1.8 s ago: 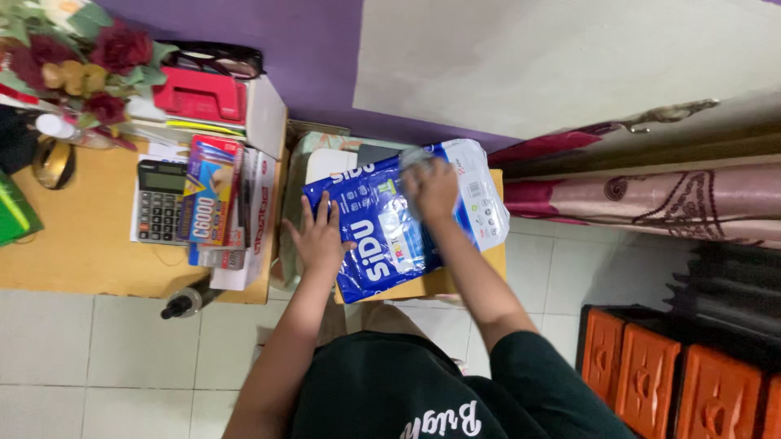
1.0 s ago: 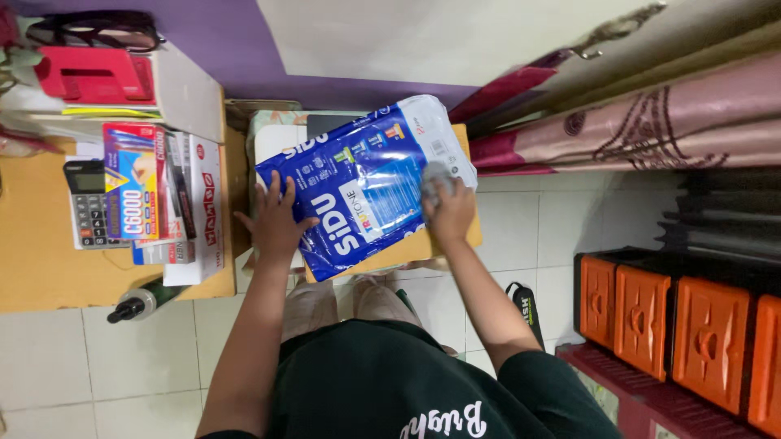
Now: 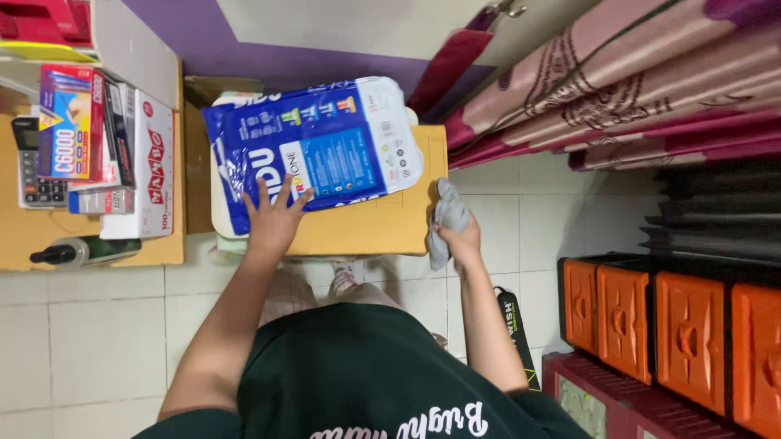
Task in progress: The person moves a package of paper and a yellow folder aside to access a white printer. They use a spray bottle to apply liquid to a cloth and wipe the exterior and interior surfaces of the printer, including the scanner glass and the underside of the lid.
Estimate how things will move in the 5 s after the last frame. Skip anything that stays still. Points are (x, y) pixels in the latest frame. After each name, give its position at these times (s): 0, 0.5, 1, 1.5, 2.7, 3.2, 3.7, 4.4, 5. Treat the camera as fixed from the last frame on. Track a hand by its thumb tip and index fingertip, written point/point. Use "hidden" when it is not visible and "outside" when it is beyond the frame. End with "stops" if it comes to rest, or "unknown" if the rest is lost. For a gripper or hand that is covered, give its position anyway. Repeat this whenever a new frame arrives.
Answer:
blue SiDU paper package: (312, 149) (265, 115) stops
yellow envelope folder: (366, 222) (400, 242) (446, 318) (387, 223) (314, 158) (323, 161) (323, 165) (317, 166) (353, 191)
grey cloth: (447, 219) (489, 293) (541, 400) (481, 293) (391, 124) (347, 113) (213, 139) (350, 150) (473, 165)
left hand: (303, 214)/(311, 191) (320, 238)/(300, 212) (373, 319)/(378, 290) (302, 243)/(298, 213) (258, 218)/(260, 214) (258, 218)/(260, 215) (247, 182)/(234, 173) (245, 179)/(239, 165) (244, 187)/(247, 187)
right hand: (436, 229)/(446, 210) (476, 298)/(488, 276) (523, 405)/(545, 386) (467, 301)/(492, 282) (375, 135)/(386, 122) (352, 124)/(349, 104) (227, 167)/(212, 141) (350, 175)/(351, 149) (475, 179)/(476, 166)

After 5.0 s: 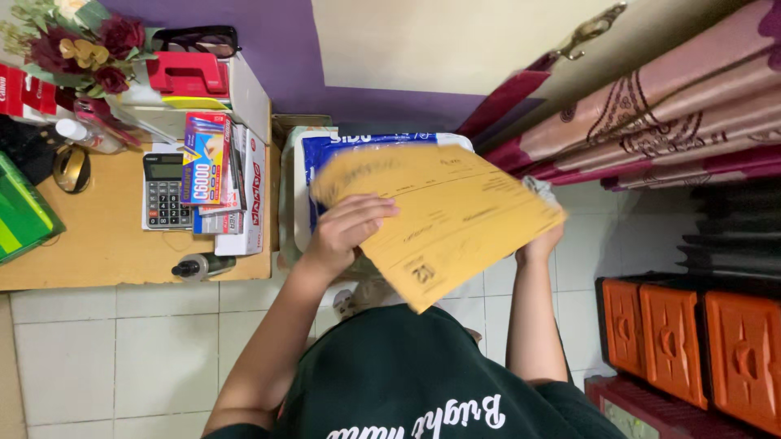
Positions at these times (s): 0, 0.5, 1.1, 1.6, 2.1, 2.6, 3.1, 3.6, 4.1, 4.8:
blue SiDU paper package: (348, 148) (348, 148) (348, 148) (348, 148) (348, 148) (348, 148) (348, 148) (452, 218) (328, 149) (436, 255)
yellow envelope folder: (439, 219) (394, 210) (397, 210) (402, 209) (398, 210) (392, 212) (427, 207) (370, 187) (387, 195) (380, 198)
grey cloth: (539, 193) (503, 221) (450, 164) (323, 191) (442, 174) (488, 223) (550, 228) (473, 240) (468, 244) (483, 301)
left hand: (373, 221)/(378, 222) (329, 248)/(344, 233) (343, 255)/(342, 222) (343, 255)/(340, 227) (344, 254)/(342, 222) (327, 262)/(335, 238) (344, 226)/(349, 216) (298, 180)/(296, 179) (342, 233)/(338, 219) (317, 206)/(302, 189)
right hand: (543, 206)/(542, 193) (508, 217)/(521, 209) (449, 174)/(451, 160) (334, 208)/(324, 194) (434, 189)/(443, 171) (483, 216)/(495, 203) (569, 214)/(545, 202) (472, 219)/(485, 198) (462, 219)/(470, 208) (481, 275)/(482, 258)

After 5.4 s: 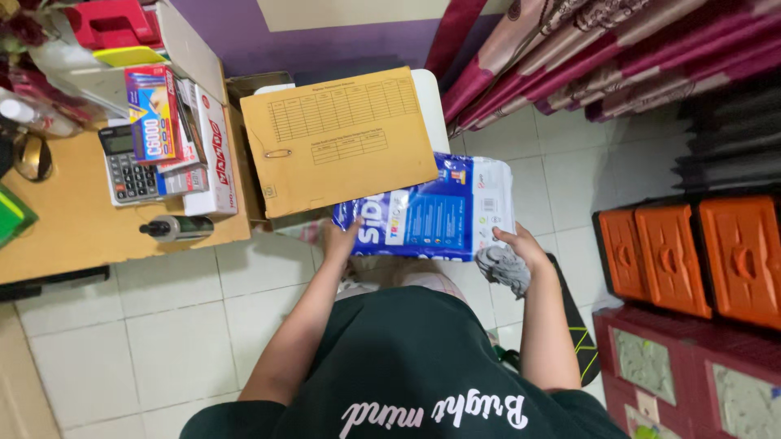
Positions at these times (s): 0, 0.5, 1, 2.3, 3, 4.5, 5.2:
blue SiDU paper package: (421, 210) (559, 210) (382, 149) (384, 205) (63, 323) outside outside
yellow envelope folder: (338, 141) (338, 141) (338, 141) (367, 149) outside outside outside
grey cloth: (503, 268) (660, 274) (488, 187) (489, 245) (162, 336) outside outside
green paper package: (12, 216) (12, 216) (12, 216) (12, 216) (12, 216) outside outside
left hand: (361, 220)/(349, 220) (491, 236)/(488, 227) (338, 200)/(329, 195) (331, 258)/(313, 228) (1, 428)/(9, 405) outside outside
right hand: (493, 230)/(492, 220) (645, 234)/(635, 225) (475, 149)/(471, 140) (460, 215)/(459, 204) (98, 307)/(81, 273) outside outside

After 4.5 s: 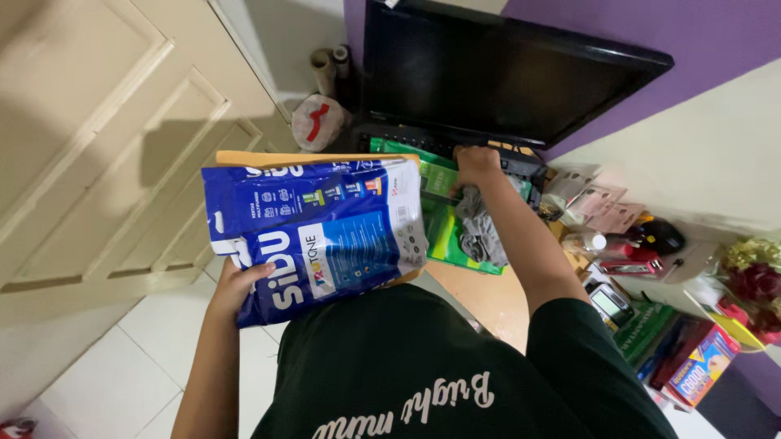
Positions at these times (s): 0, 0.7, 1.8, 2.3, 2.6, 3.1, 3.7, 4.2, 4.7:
blue SiDU paper package: (317, 234) (331, 202) (419, 156) (432, 203) stops
yellow envelope folder: (317, 159) (349, 120) (467, 96) (469, 107) (469, 107) (469, 107) hidden hidden hidden
grey cloth: (480, 229) (507, 253) (537, 284) (495, 194) (476, 183) (502, 189) (473, 290) (524, 345) (558, 395)
green paper package: (445, 201) (493, 160) (555, 201) (433, 167) (430, 168) (444, 160) (419, 125) stops
dark spray bottle: (589, 359) (589, 359) (589, 359) (589, 359) (589, 359) (589, 359) (589, 359) (590, 372) outside
left hand: (272, 267)/(269, 240) (280, 234)/(281, 197) (380, 153)/(369, 133) (391, 171)/(371, 139) (400, 199)/(414, 171) (407, 190)/(421, 169) (467, 301)/(496, 265) (525, 359)/(537, 323) (552, 402)/(578, 378)
right hand: (454, 197)/(461, 160) (519, 211)/(543, 188) (568, 252)/(594, 251) (475, 151)/(485, 126) (473, 122)/(482, 105) (488, 198)/(519, 181) (503, 318)/(487, 302) (582, 363)/(613, 381) outside

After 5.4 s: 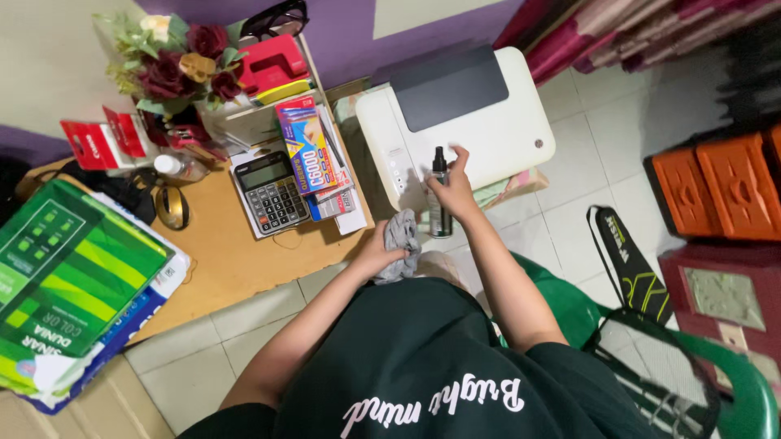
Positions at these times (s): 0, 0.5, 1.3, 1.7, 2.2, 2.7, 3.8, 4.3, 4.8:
grey cloth: (400, 241) (407, 230) (436, 208) (445, 202) (449, 200) (440, 216) (340, 292) (302, 307) (365, 287)
dark spray bottle: (439, 195) (451, 180) (524, 155) (571, 143) (580, 176) (522, 112) (450, 220) (333, 244) (327, 244)
left hand: (406, 254)/(393, 222) (416, 239)/(389, 212) (449, 211)/(419, 193) (456, 207)/(425, 186) (461, 201)/(428, 185) (453, 217)/(418, 199) (348, 301)/(323, 271) (311, 318)/(278, 293) (355, 294)/(341, 270)
right hand: (430, 178)/(450, 146) (430, 163)/(431, 133) (512, 136)/(519, 109) (566, 116)/(585, 91) (568, 159)/(578, 133) (516, 93)/(522, 57) (435, 213)/(446, 188) (332, 265)/(316, 243) (398, 238)/(397, 215)

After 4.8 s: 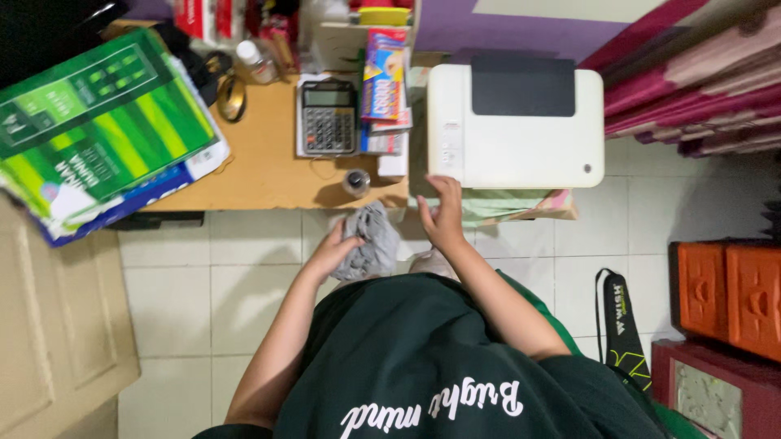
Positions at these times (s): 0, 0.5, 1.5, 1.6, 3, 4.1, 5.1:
grey cloth: (371, 240) (479, 174) (442, 125) (448, 137) (435, 99) (569, 158) (562, 130)
left hand: (360, 241)/(355, 217) (462, 185)/(461, 175) (430, 171)/(422, 160) (429, 171)/(424, 166) (418, 185)/(414, 163) (460, 144)/(457, 120) (455, 140)/(443, 116)
right hand: (421, 198)/(429, 175) (488, 174)/(498, 154) (441, 151)/(431, 127) (438, 161)/(435, 147) (428, 120)/(424, 103) (557, 167)/(569, 153) (553, 137)/(564, 126)

